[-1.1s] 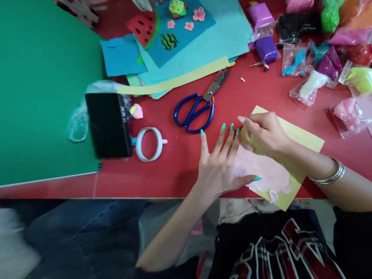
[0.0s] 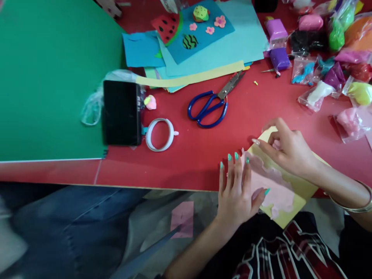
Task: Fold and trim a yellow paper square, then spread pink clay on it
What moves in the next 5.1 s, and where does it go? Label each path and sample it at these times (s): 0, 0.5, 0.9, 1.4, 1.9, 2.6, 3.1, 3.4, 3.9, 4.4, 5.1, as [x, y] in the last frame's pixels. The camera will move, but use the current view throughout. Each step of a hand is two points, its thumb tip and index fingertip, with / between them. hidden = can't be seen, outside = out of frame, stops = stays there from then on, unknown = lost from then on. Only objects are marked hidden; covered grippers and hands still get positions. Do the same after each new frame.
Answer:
yellow paper square: [281, 175] [279, 165] stops
flattened pink clay: [270, 186] [269, 177] stops
left hand: [264, 186]/[249, 160] [271, 178]/[246, 155] stops
right hand: [256, 141]/[262, 133] [241, 149]/[266, 160] [246, 143]/[267, 162] [241, 146]/[266, 162] [246, 161]/[272, 167] [253, 159]/[279, 169] [247, 148]/[271, 164] [245, 157]/[273, 166] [247, 143]/[270, 165] [242, 144]/[267, 163] [254, 155]/[280, 168]

